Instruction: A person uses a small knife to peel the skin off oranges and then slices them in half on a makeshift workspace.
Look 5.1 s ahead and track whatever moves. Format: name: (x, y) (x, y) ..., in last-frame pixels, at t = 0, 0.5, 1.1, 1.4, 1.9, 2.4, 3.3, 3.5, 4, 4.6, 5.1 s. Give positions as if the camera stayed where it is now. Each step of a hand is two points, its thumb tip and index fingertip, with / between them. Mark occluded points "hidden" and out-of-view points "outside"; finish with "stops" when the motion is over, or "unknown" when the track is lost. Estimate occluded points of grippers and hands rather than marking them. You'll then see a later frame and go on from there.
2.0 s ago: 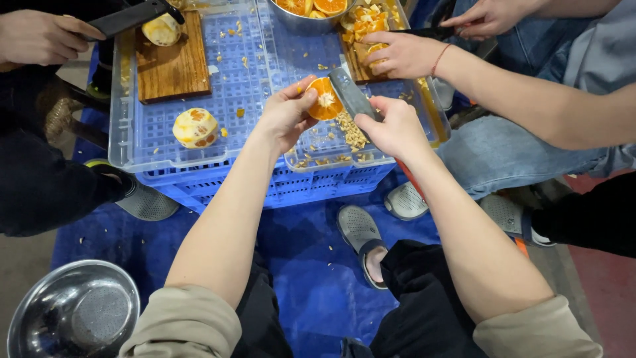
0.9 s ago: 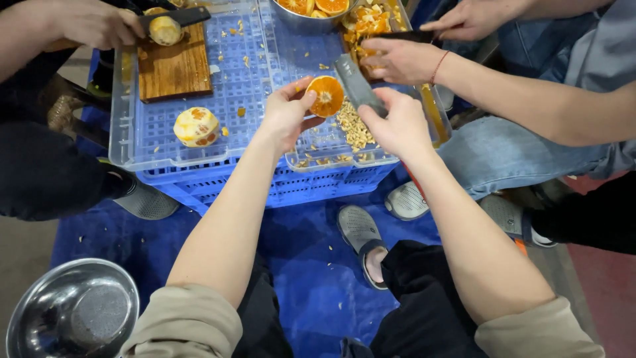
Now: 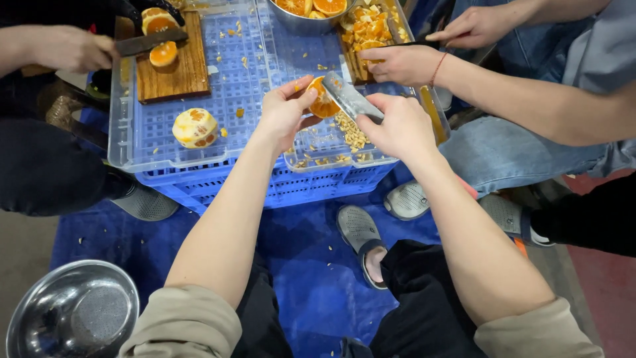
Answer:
knife with red handle: (362, 105) (360, 107) (355, 117) (355, 118) (362, 106) stops
left hand: (315, 88)/(311, 80) (315, 89)/(310, 80) (314, 92)/(309, 87) (311, 86)/(308, 83) (319, 104)/(309, 81) (318, 94)/(315, 82) (316, 100)/(318, 86) (316, 101)/(315, 80) (324, 101)/(319, 88) (316, 101)/(311, 91) (318, 98)/(315, 85)
right hand: (355, 117)/(358, 105) (362, 118)/(365, 103) (348, 129)/(355, 112) (351, 133)/(355, 114) (357, 118)/(363, 108) stops

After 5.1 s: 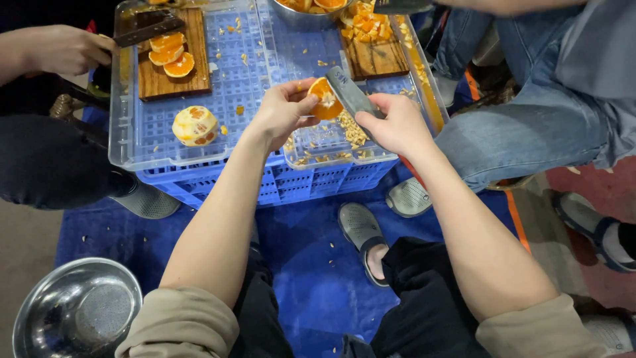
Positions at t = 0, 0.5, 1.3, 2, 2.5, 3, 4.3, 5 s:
peeled orange slice: (325, 98) (325, 102) (334, 98) (323, 83) (328, 93) (323, 95) (325, 100) (324, 104)
knife with red handle: (359, 103) (358, 103) (368, 136) (373, 93) (364, 99) (363, 120) (361, 100) (363, 98)
left hand: (318, 95)/(314, 82) (319, 95)/(319, 82) (325, 110)/(334, 98) (326, 98)/(318, 76) (320, 89)/(317, 81) (316, 91)/(311, 82) (316, 92)/(313, 77) (313, 90)/(315, 83)
right hand: (353, 117)/(356, 109) (354, 116)/(355, 107) (351, 128)/(360, 121) (368, 104)/(371, 96) (358, 111)/(363, 101) (363, 131)/(367, 119) (359, 113)/(361, 102) (359, 111)/(363, 100)

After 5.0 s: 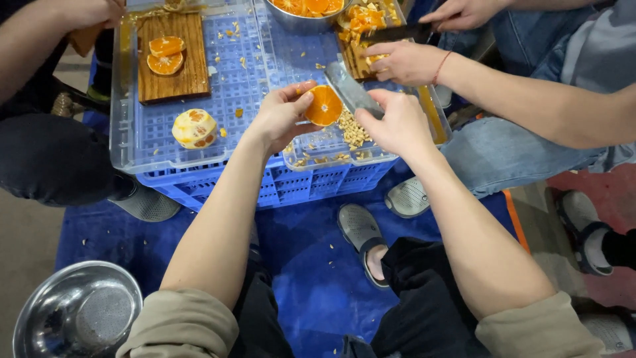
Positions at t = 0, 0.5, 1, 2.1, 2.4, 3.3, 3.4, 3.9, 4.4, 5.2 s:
peeled orange slice: (322, 105) (323, 104) (319, 100) (317, 103) (315, 102) (314, 89) (312, 90) (319, 101) stops
knife with red handle: (360, 99) (357, 100) (360, 100) (355, 117) (353, 115) (351, 126) (359, 134) (359, 103) (355, 107) (357, 108)
left hand: (311, 92)/(312, 85) (312, 90)/(314, 82) (308, 87)/(307, 82) (309, 85)/(308, 84) (309, 85)/(305, 82) (303, 79)/(296, 74) (299, 81)/(294, 74) (312, 99)/(304, 84) (312, 91)/(309, 86) (309, 90)/(309, 84)
right hand: (356, 112)/(360, 101) (360, 111)/(361, 100) (357, 114)/(362, 100) (351, 129)/(352, 120) (350, 128)/(351, 118) (353, 137)/(358, 128) (358, 143)/(366, 135) (359, 113)/(363, 108) (350, 121)/(354, 112) (353, 121)/(354, 116)

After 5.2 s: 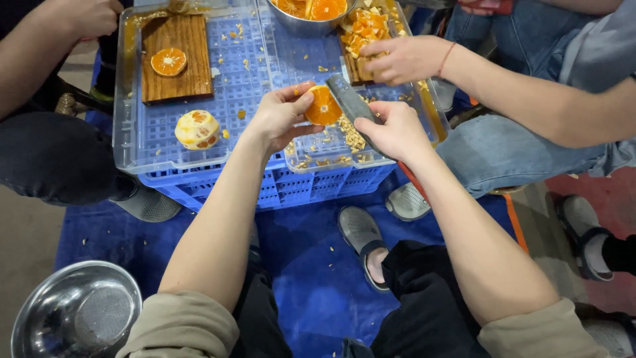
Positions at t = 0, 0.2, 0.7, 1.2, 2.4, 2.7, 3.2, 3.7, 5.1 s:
knife with red handle: (359, 110) (361, 104) (360, 111) (359, 102) (372, 104) (367, 108) (365, 107) stops
left hand: (311, 92)/(311, 87) (317, 103)/(314, 90) (316, 100)/(313, 85) (313, 99)/(309, 85) (315, 101)/(310, 86) (307, 83)/(306, 86) (317, 82)/(313, 83) (316, 84)/(323, 87) (310, 79)/(318, 88)
right hand: (355, 123)/(356, 119) (359, 115)/(366, 107) (353, 124)/(358, 115) (364, 115)/(367, 105) (365, 119)/(374, 105) (365, 124)/(372, 110) (364, 122)/(368, 106) (358, 117)/(364, 104) (353, 123)/(360, 109)

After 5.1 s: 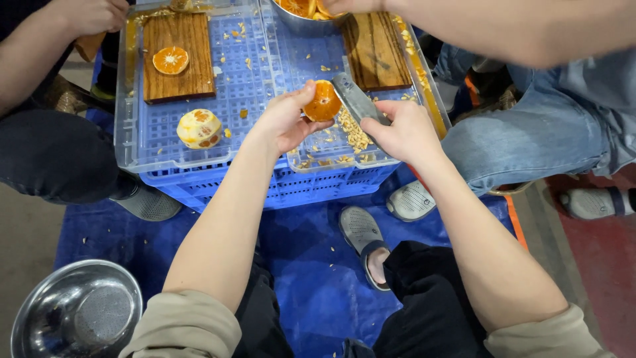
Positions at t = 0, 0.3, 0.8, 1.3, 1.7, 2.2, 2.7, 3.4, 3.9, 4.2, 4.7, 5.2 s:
left hand: (313, 79)/(320, 89) (302, 81)/(305, 90) (313, 78)/(313, 85) (313, 75)/(320, 87) (304, 78)/(304, 85) (313, 80)/(301, 83) (311, 72)/(308, 86) (316, 76)/(322, 86) (318, 79)/(324, 86) (322, 74)/(327, 84) (320, 73)/(326, 85) (320, 72)/(321, 87)

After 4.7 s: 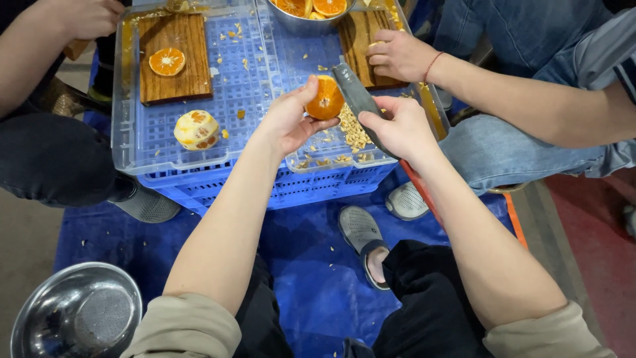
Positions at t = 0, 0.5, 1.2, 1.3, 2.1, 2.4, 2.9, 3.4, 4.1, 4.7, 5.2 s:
peeled orange slice: (324, 97) (323, 96) (323, 93) (321, 90) (326, 78) (321, 76) (315, 76) (321, 78) (325, 90) (328, 92) (323, 87)
knife with red handle: (362, 104) (359, 102) (373, 103) (368, 119) (369, 102) (374, 95) (377, 100) (361, 119) (362, 99) (364, 98) (360, 105)
left hand: (316, 73)/(322, 85) (315, 72)/(317, 87) (312, 74)/(314, 83) (312, 73)/(314, 79) (329, 93)/(307, 68) (321, 87)/(311, 69) (312, 86)/(299, 71) (315, 95)/(303, 78) (318, 93)/(313, 70) (318, 92)/(311, 77) (315, 87)/(308, 75)
right hand: (354, 116)/(357, 107) (354, 114)/(358, 105) (363, 117)/(373, 110) (362, 132)/(372, 124) (359, 112)/(366, 103) (367, 107)/(372, 97) (376, 114)/(382, 100) (366, 131)/(370, 122) (357, 111)/(365, 97) (361, 110)/(368, 97) (358, 119)/(365, 103)

